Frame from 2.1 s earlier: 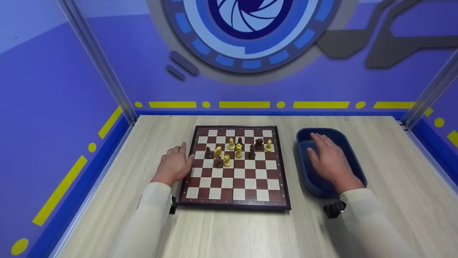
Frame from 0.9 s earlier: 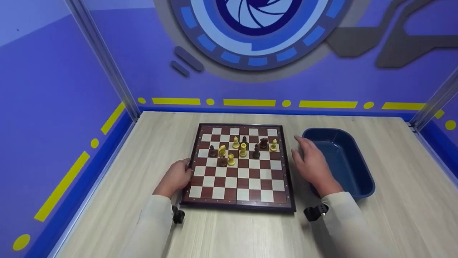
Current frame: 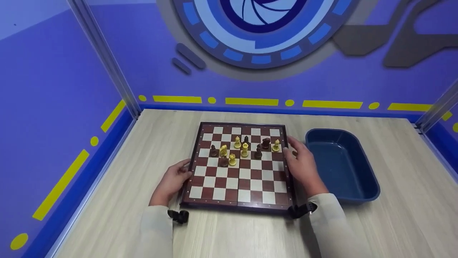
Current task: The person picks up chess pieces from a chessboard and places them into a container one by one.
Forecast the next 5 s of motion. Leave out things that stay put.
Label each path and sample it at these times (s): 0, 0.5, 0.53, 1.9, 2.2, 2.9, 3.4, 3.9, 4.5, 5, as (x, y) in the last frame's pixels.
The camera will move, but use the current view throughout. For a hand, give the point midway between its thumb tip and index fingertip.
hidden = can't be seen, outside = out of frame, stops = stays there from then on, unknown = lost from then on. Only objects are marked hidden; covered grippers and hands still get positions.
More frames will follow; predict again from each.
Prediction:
yellow chess bishop: (276, 146) (276, 146) (276, 146) (276, 146) (276, 146) (279, 143) (285, 146) (290, 143) (302, 140) (313, 142)
right hand: (289, 144) (286, 143) (285, 143) (278, 143) (279, 143) (282, 139) (288, 142) (293, 142) (306, 139) (317, 140)

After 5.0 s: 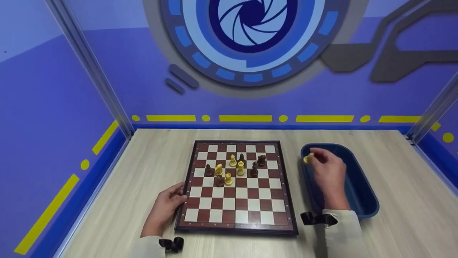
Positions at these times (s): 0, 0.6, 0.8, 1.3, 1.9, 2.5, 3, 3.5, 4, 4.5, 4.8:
yellow chess bishop: (308, 158) (312, 163) (311, 164) (316, 164) (326, 167) (336, 169) stops
right hand: (312, 155) (316, 158) (316, 159) (319, 161) (310, 159) (298, 158) (286, 158) (268, 164) (259, 167) (254, 171) (260, 172)

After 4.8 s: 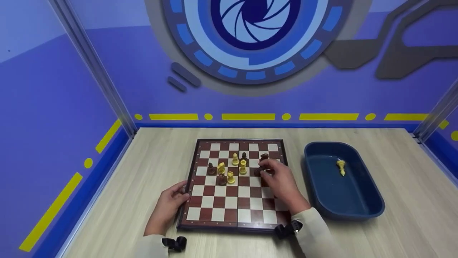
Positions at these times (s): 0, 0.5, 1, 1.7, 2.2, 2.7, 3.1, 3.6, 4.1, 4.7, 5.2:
tall dark brown chess piece: (258, 169) (259, 169) (266, 167) (274, 166) (281, 165) (289, 163) (301, 161) (311, 159) (323, 159) (332, 160) (328, 173)
right hand: (262, 170) (263, 168) (269, 163) (274, 161) (281, 159) (289, 158) (303, 154) (314, 152) (326, 152) (331, 153) (333, 153)

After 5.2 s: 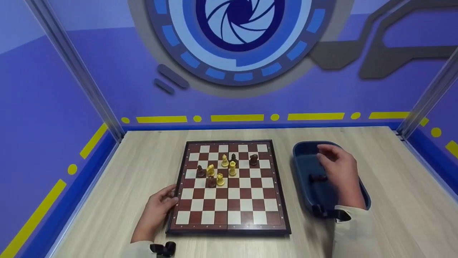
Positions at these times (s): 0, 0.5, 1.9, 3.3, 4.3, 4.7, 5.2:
right hand: (320, 152) (311, 153) (292, 157) (266, 156) (255, 158) stops

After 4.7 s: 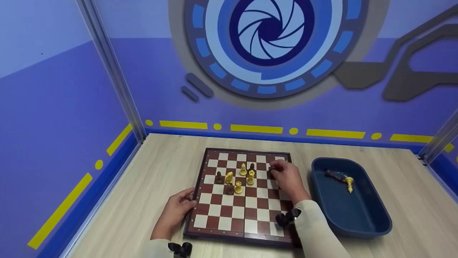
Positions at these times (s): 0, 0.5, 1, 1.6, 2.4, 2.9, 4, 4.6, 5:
dark brown chess knight: (271, 172) (272, 173) (273, 171) (275, 172) (283, 169) (294, 166) (320, 164) (326, 166) (327, 169)
right hand: (273, 170) (274, 169) (276, 168) (278, 170) (286, 167) (297, 165) (323, 162) (328, 163) (329, 166)

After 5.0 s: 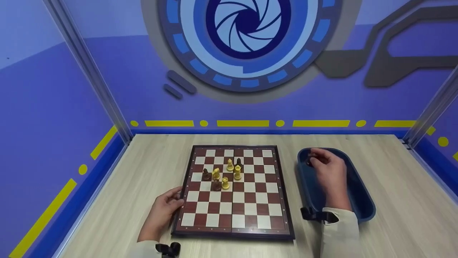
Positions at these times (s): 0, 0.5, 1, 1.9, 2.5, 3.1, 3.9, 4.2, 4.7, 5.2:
dark brown chess knight: (311, 160) hidden hidden hidden hidden (326, 179) stops
right hand: (313, 156) (315, 157) (314, 157) (306, 157) (299, 156) (289, 158) (275, 162) (273, 162) (267, 165) (260, 168)

